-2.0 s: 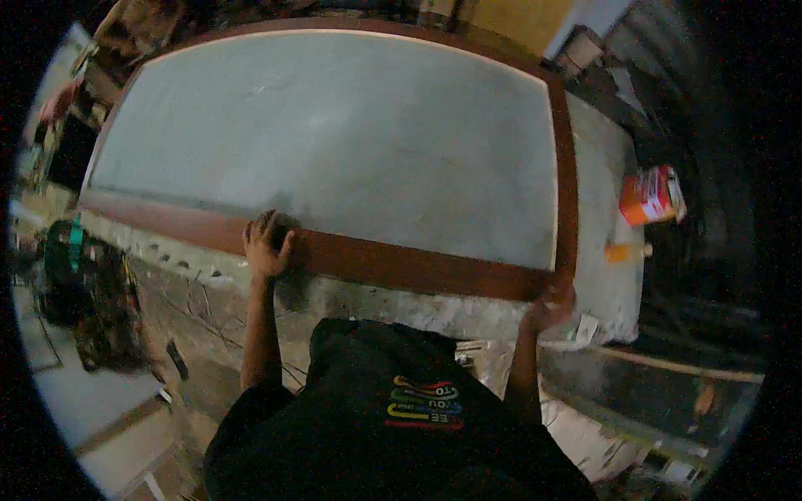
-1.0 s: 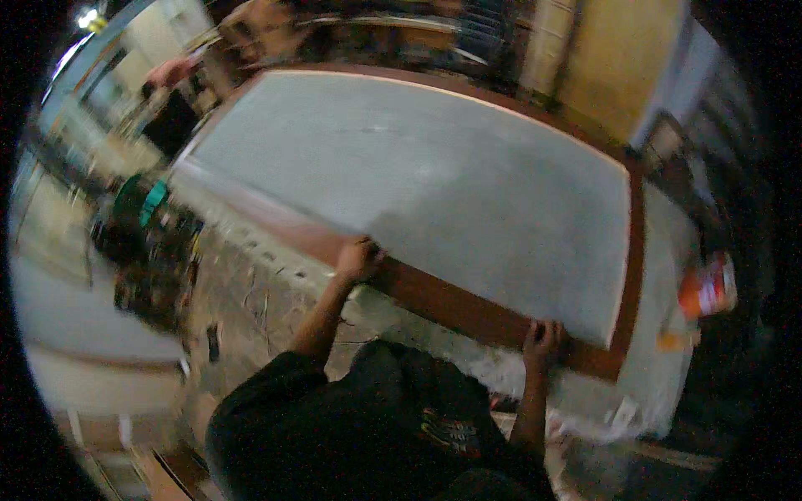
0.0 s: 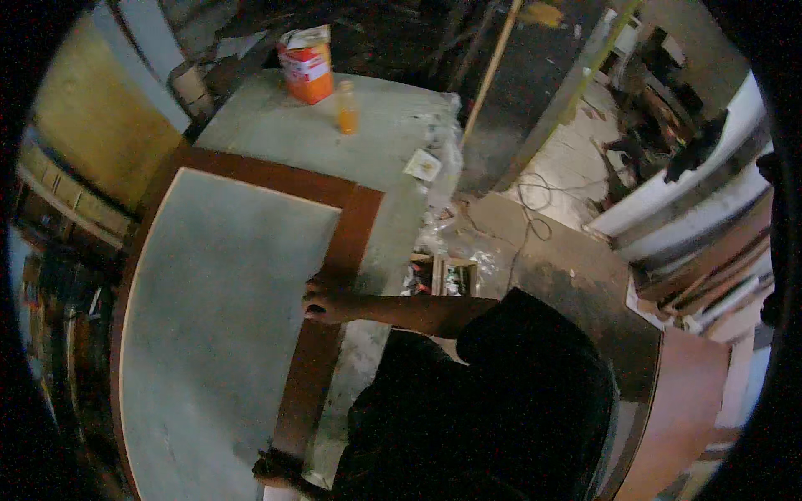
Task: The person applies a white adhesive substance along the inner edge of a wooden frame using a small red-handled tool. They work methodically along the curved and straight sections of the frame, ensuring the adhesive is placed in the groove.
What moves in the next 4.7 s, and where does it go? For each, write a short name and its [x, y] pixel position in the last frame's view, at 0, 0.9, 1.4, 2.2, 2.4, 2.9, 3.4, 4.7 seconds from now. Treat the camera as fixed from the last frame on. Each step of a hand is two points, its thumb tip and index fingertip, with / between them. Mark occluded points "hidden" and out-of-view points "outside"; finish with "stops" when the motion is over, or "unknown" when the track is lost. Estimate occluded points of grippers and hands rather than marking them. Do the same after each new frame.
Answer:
large brown wooden frame: [219, 332] [186, 360] [191, 358] [188, 376] [186, 375] [185, 378] [188, 393] [233, 427]
left hand: [260, 430]/[267, 440] [253, 421]/[257, 428] [254, 422]/[255, 429] [255, 421]/[257, 428] [252, 421]/[256, 429] [252, 424]/[258, 432] [250, 423]/[256, 430] [329, 448]/[327, 453]
right hand: [308, 314]/[308, 308] [313, 310]/[317, 302] [313, 314]/[317, 307] [312, 313]/[315, 306] [311, 314]/[315, 308] [314, 314]/[326, 307] [314, 336]/[319, 329] [399, 358]/[401, 347]

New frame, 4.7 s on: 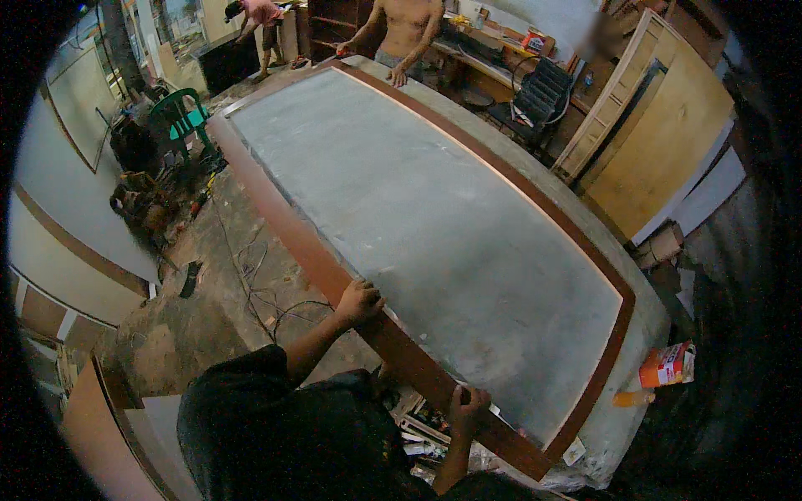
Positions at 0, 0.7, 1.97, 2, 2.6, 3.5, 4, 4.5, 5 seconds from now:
large brown wooden frame: [432, 225] [365, 183] [276, 120] [276, 120] [289, 117] [332, 112] [324, 116] stops
red-handled metal file: hidden [297, 84] [267, 103] [260, 103] [224, 115] [242, 137] [233, 150] [233, 149] [254, 114]
left hand: [382, 302]/[374, 298] [335, 278]/[332, 279] [208, 139]/[204, 140] [210, 131]/[206, 131] [221, 128]/[222, 122] [233, 138]/[251, 126] stops
right hand: [458, 388]/[465, 390] [373, 314]/[391, 309] [285, 108]/[291, 109] [279, 110]/[284, 112] [224, 130]/[229, 143] [229, 153]/[233, 160] [234, 161]/[237, 172] [240, 166]/[240, 167] [268, 128]/[271, 130]

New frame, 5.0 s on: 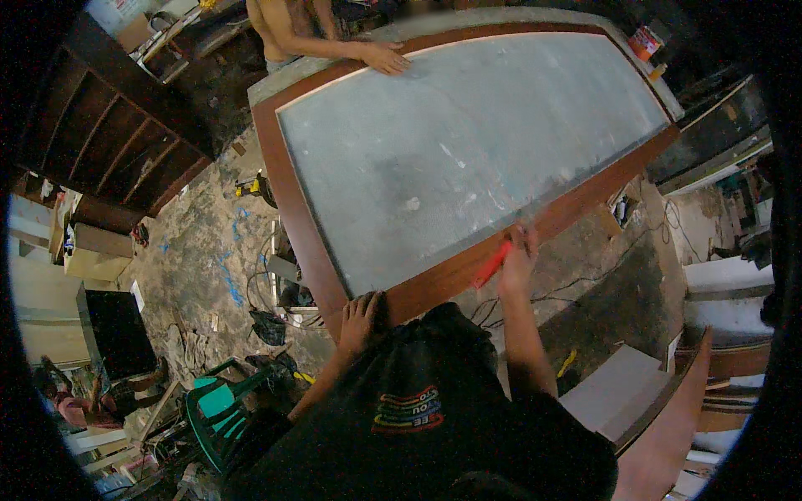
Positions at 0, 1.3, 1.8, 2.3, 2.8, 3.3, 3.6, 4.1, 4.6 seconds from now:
large brown wooden frame: [451, 150] [459, 148] [472, 151] [474, 145] [458, 150] [428, 192] [407, 204] [405, 211] [418, 217]
red-handled metal file: [511, 244] [507, 269] [520, 260] [504, 264] [509, 276] [489, 329] [401, 347] [390, 363] [447, 375]
left hand: [383, 329]/[375, 292] [371, 320]/[369, 291] [371, 328]/[363, 288] [356, 320]/[350, 285] [367, 323]/[351, 286] [340, 334]/[319, 331] [340, 341]/[321, 333] [342, 354]/[328, 347] [342, 345]/[328, 329]
right hand: [520, 227]/[517, 224] [498, 251]/[510, 255] [525, 259]/[522, 247] [496, 255]/[507, 253] [500, 268]/[499, 263] [480, 318]/[477, 311] [419, 360]/[417, 358] [402, 371]/[413, 372] [445, 370]/[444, 380]

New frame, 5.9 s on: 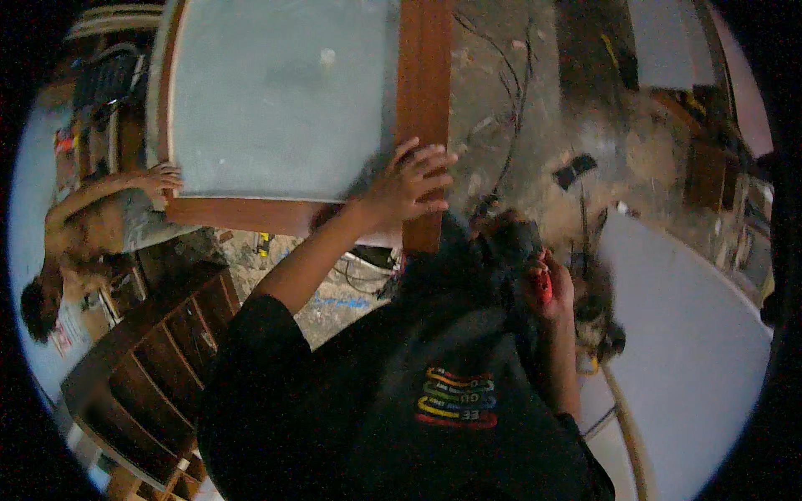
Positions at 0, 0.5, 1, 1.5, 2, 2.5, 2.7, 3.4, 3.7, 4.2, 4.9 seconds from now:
large brown wooden frame: [294, 88] [297, 110] [303, 84] [334, 60] [349, 61] [351, 54] stops
red-handled metal file: [539, 257] [523, 283] [465, 290] [437, 243] [429, 244] [432, 243] [433, 246] [440, 244] [435, 250] [436, 252] [452, 243]
left hand: [447, 206]/[451, 180] [447, 195]/[448, 174] [440, 188]/[443, 170] [428, 206]/[456, 192] [424, 203]/[437, 197] [431, 199]/[437, 193] [440, 205]/[443, 197] [445, 206]/[447, 193] [451, 211]/[449, 195] [454, 214]/[440, 196] [464, 212]/[464, 196]
right hand: [547, 255]/[543, 258] [535, 281]/[524, 278] [475, 295]/[469, 271] [431, 291]/[442, 261] [416, 293]/[434, 262] [423, 285]/[436, 256] [422, 283]/[440, 254] [431, 276]/[442, 250] [430, 284]/[438, 258] [429, 291]/[437, 265] [442, 272]/[451, 251]

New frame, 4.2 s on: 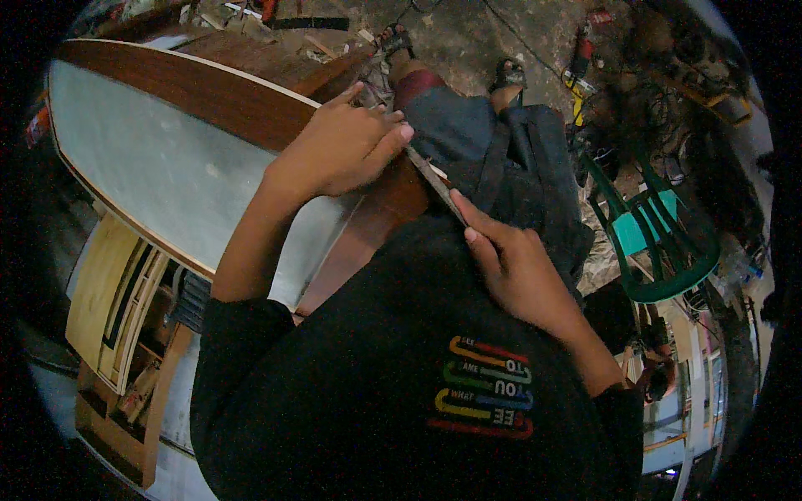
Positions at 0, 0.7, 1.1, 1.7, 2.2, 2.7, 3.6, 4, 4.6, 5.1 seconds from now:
red-handled metal file: [439, 188] [448, 157] [415, 176] [420, 167] [422, 166] [435, 174] [445, 165] [506, 142] [533, 131] [544, 129]
left hand: [408, 133]/[394, 121] [422, 112]/[417, 89] [380, 192]/[387, 110] [385, 183]/[386, 105] [401, 168]/[379, 118] [415, 163]/[400, 124] [422, 161]/[416, 140] [408, 173]/[422, 161] [428, 181]/[444, 169] [410, 164]/[433, 150]
right hand: [471, 236]/[456, 197] [468, 200]/[459, 163] [442, 230]/[428, 179] [450, 223]/[436, 180] [450, 212]/[440, 174] [464, 224]/[451, 186] [468, 206]/[457, 170] [530, 196]/[522, 157] [555, 191]/[550, 155] [562, 185]/[559, 146]

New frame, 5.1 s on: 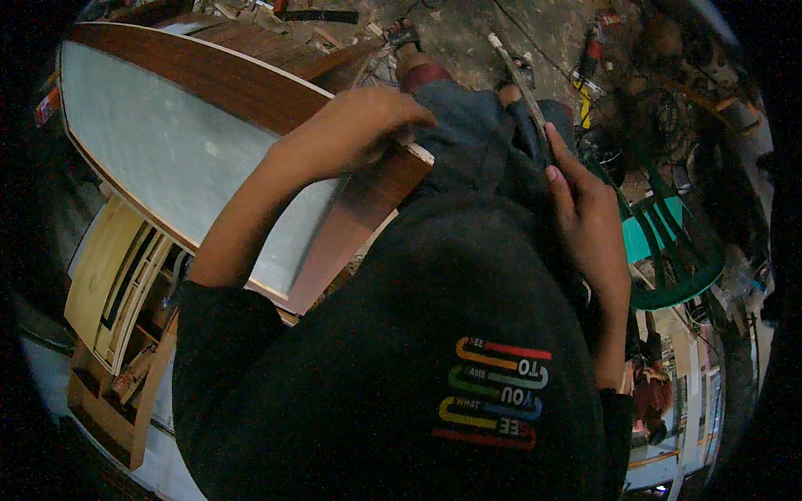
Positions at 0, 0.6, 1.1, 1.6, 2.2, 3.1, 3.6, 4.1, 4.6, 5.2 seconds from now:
red-handled metal file: [534, 110] [515, 105] [499, 128] [395, 160] [397, 156] [400, 142] [416, 144] [455, 145] [417, 146] [445, 156]
left hand: [396, 144]/[420, 130] [413, 133]/[444, 109] [386, 97]/[415, 62] [372, 165]/[388, 107] [372, 168]/[384, 110] [383, 164]/[386, 106] [387, 156]/[393, 113] [376, 118]/[396, 106] [386, 127]/[402, 102] [398, 170]/[403, 140]
right hand: [553, 168]/[550, 128] [538, 168]/[536, 127] [513, 176]/[509, 134] [408, 204]/[406, 156] [419, 201]/[414, 162] [416, 182]/[410, 138] [436, 187]/[430, 149] [483, 217]/[477, 171] [433, 190]/[428, 149] [462, 184]/[457, 151]

